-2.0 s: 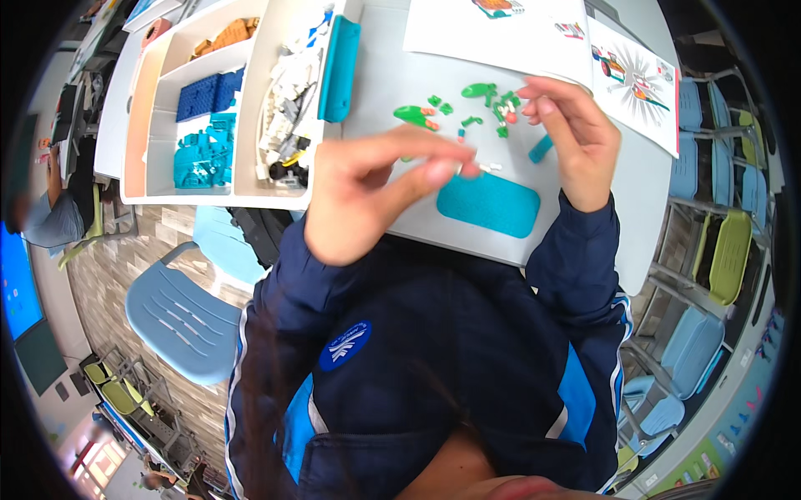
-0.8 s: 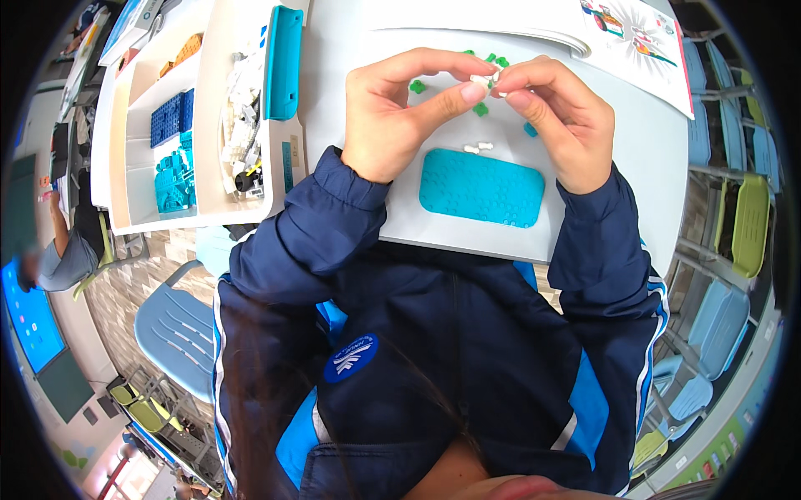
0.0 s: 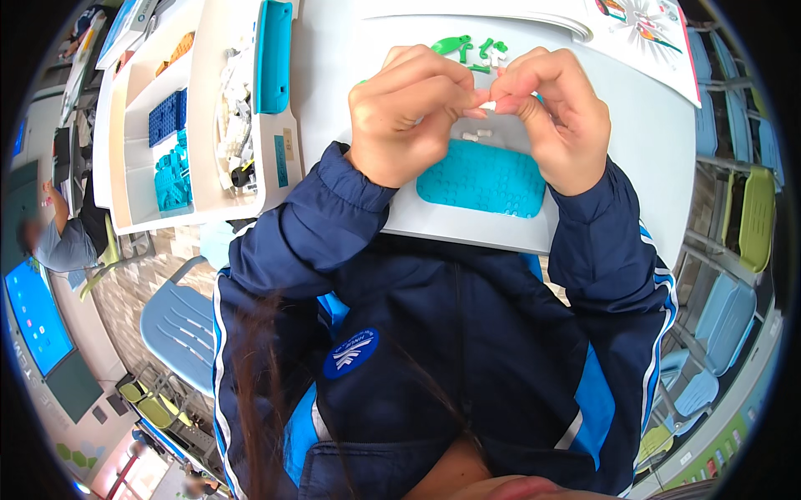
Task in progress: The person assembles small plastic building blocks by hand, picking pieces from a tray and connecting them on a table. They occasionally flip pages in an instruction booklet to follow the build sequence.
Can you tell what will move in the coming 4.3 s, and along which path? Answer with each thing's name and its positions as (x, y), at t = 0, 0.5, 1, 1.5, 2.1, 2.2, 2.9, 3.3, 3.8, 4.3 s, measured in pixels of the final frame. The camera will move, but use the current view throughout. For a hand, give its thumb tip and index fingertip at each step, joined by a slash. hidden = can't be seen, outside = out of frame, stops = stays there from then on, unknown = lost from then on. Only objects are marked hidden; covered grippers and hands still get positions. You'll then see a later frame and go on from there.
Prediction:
small white round piece: hidden hidden hidden hidden hidden hidden (563, 58) (558, 56) (546, 50) (533, 64)
left hand: (449, 95)/(468, 99) (452, 97)/(455, 106) (448, 79)/(473, 68) (477, 60)/(483, 57) (483, 56)/(493, 53) (507, 52)/(512, 47) (524, 57)/(534, 41) (510, 44)/(523, 28) (516, 52)/(516, 27) (519, 68)/(521, 54)
right hand: (514, 94)/(510, 81) (500, 100)/(524, 95) (540, 101)/(519, 95) (535, 114)/(505, 105) (566, 54)/(561, 39) (569, 60)/(563, 43) (576, 63)/(564, 44) (562, 68)/(554, 39) (552, 70)/(550, 37) (546, 79)/(541, 64)

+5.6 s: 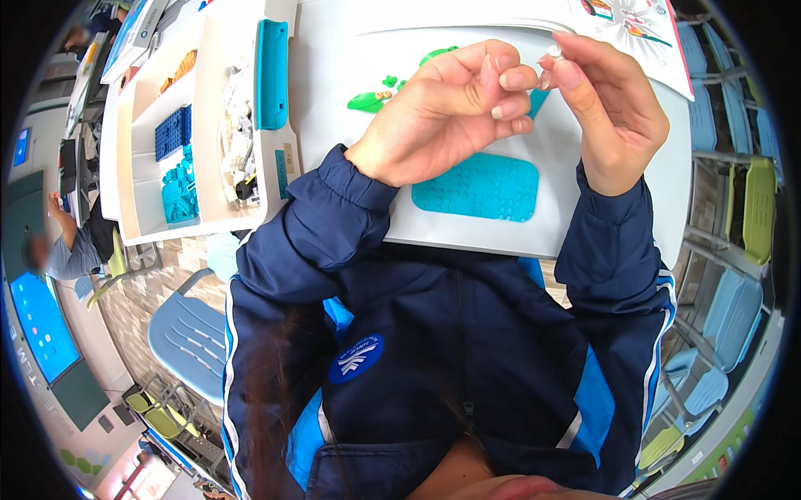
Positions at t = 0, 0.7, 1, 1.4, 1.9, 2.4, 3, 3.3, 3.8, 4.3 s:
teal rounded baseplate: (476, 187) (476, 187) (476, 187) (476, 187) (477, 178) (477, 177) (495, 184) stops
narrow teal strip: (538, 101) (538, 101) (538, 101) (538, 101) (538, 101) hidden hidden hidden (537, 154) (525, 128)
bunch of small white pegs: (473, 141) (473, 141) (473, 141) (467, 133) (465, 135) (475, 131) (472, 135) (440, 168) (416, 170) (438, 173)
small white round piece: (554, 51) (489, 102) (482, 112) hidden hidden hidden hidden hidden hidden hidden
left hand: (508, 89)/(486, 66) (461, 40)/(451, 13) (475, 32)/(471, 33) (447, 4)/outside (456, 11)/(457, 6) (420, 86)/(444, 68) (409, 141)/(462, 130) (428, 135)/(480, 126) (403, 143)/(451, 124) (425, 145)/(474, 134)
right hand: (569, 73)/(565, 42) (499, 107)/(494, 93) (501, 118)/(492, 106) (472, 145)/(472, 115) (480, 133)/(473, 126) (483, 135)/(484, 124) (497, 138)/(487, 123) (498, 142)/(482, 126) (530, 140)/(529, 133) (495, 70)/(492, 65)

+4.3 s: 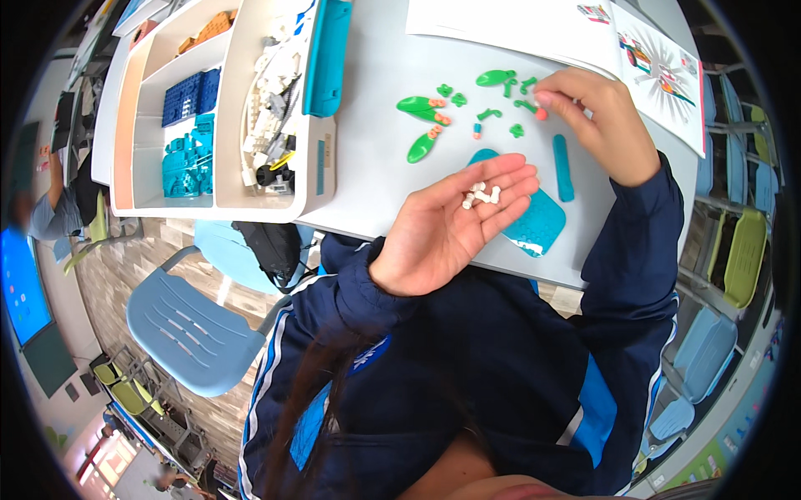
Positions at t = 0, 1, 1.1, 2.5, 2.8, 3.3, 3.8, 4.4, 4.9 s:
left hand: (472, 166)/(515, 161) (455, 172)/(506, 172) (459, 172)/(507, 174) (202, 108)/(206, 95) (224, 106)/(229, 98) (149, 150)/(147, 141) (408, 176)/(435, 154) (401, 166)/(429, 134) (415, 161)/(435, 126)
right hand: (546, 104)/(543, 98) (535, 166)/(526, 151) (527, 192)/(514, 180) (620, 232)/(626, 223) (617, 236)/(625, 227) (576, 196)/(580, 180) (472, 129)/(469, 114) (454, 132)/(461, 129) (458, 135)/(463, 131)

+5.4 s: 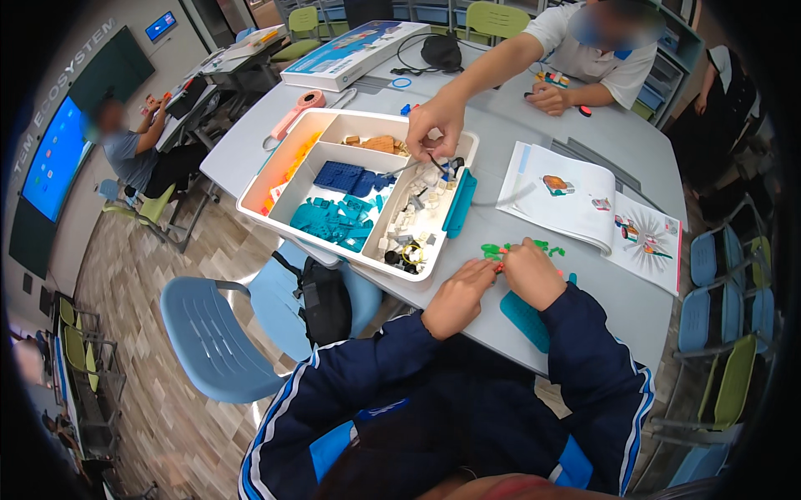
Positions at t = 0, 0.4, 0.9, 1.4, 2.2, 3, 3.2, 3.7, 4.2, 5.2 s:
tiny teal round piece: hidden hidden hidden (526, 281) (530, 287) (449, 257) (449, 257) (449, 257) hidden hidden
left hand: (478, 287)/(496, 266) (476, 288)/(497, 265) (485, 278)/(497, 271) (522, 287)/(531, 269) (522, 289)/(523, 285) (474, 287)/(485, 275) (480, 297)/(480, 255) (465, 321)/(454, 285) (445, 293)/(446, 283) (443, 282)/(437, 275)
right hand: (512, 270)/(510, 271) (512, 273)/(514, 275) (532, 270)/(529, 259) (538, 289)/(537, 273) (536, 291)/(534, 285) (537, 286)/(538, 278) (538, 284)/(539, 276) (538, 282)/(539, 274) (538, 281)/(540, 273) (532, 283)/(532, 278)

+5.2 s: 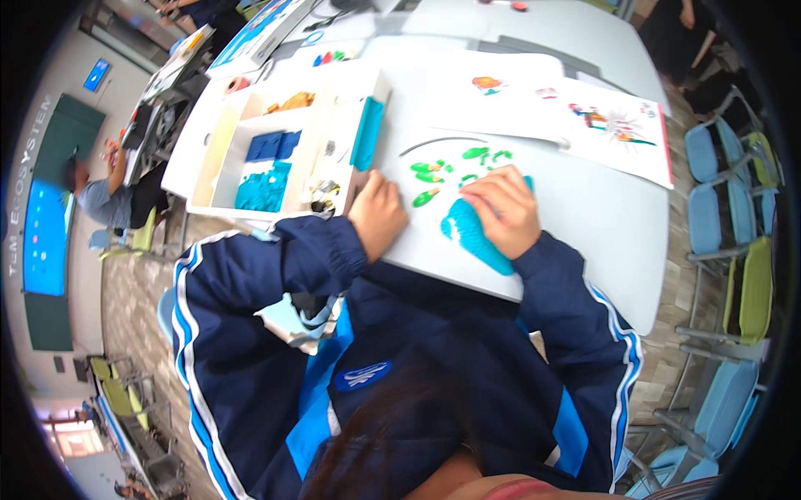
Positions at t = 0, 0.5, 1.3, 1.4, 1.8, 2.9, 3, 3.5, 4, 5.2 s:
tiny teal round piece: hidden (436, 191) (464, 199) (466, 198) (469, 205) (484, 186) (480, 198) stops
left hand: (385, 217)/(379, 212) (428, 205)/(427, 192) (469, 208)/(461, 193) (470, 209)/(463, 195) (472, 214)/(456, 211) (443, 219)/(433, 181) (412, 248)/(408, 212) (213, 201)/(212, 193) (246, 174)/(250, 163) (247, 182)/(255, 176)
right hand: (473, 196)/(470, 190) (479, 189)/(478, 178) (476, 203)/(474, 193) (477, 204)/(475, 194) (481, 206)/(477, 201) (501, 188)/(496, 182) (501, 190)/(496, 184) (525, 173)/(517, 161) (531, 177)/(523, 166) (531, 177)/(524, 168)

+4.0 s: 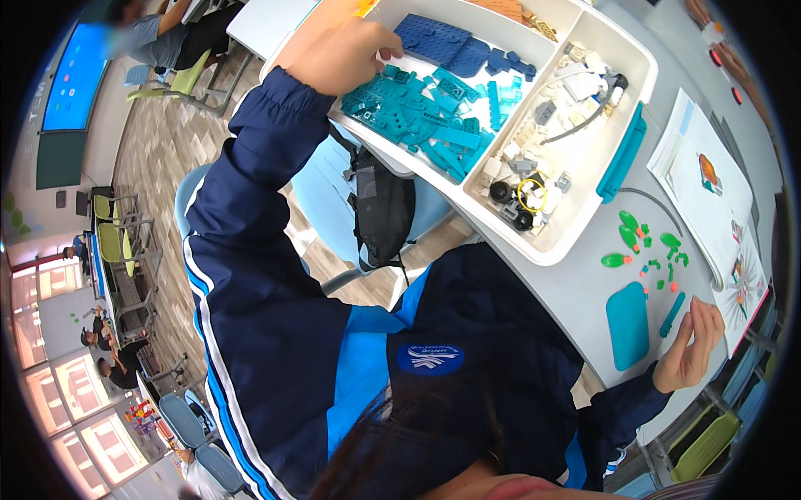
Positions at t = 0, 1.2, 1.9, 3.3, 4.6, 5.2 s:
tiny teal round piece: hidden hidden (394, 57) hidden (589, 332) (611, 252)
left hand: (375, 60)/(389, 47) (367, 69)/(382, 65) (377, 47)/(387, 58) (409, 84)/(410, 80) (579, 325)/(587, 319) (605, 255)/(607, 250)
right hand: (692, 313)/(696, 301) (688, 305)/(691, 294) (685, 309)/(688, 296) (681, 311)/(684, 299) (645, 280)/(646, 269) (622, 261)/(620, 261)

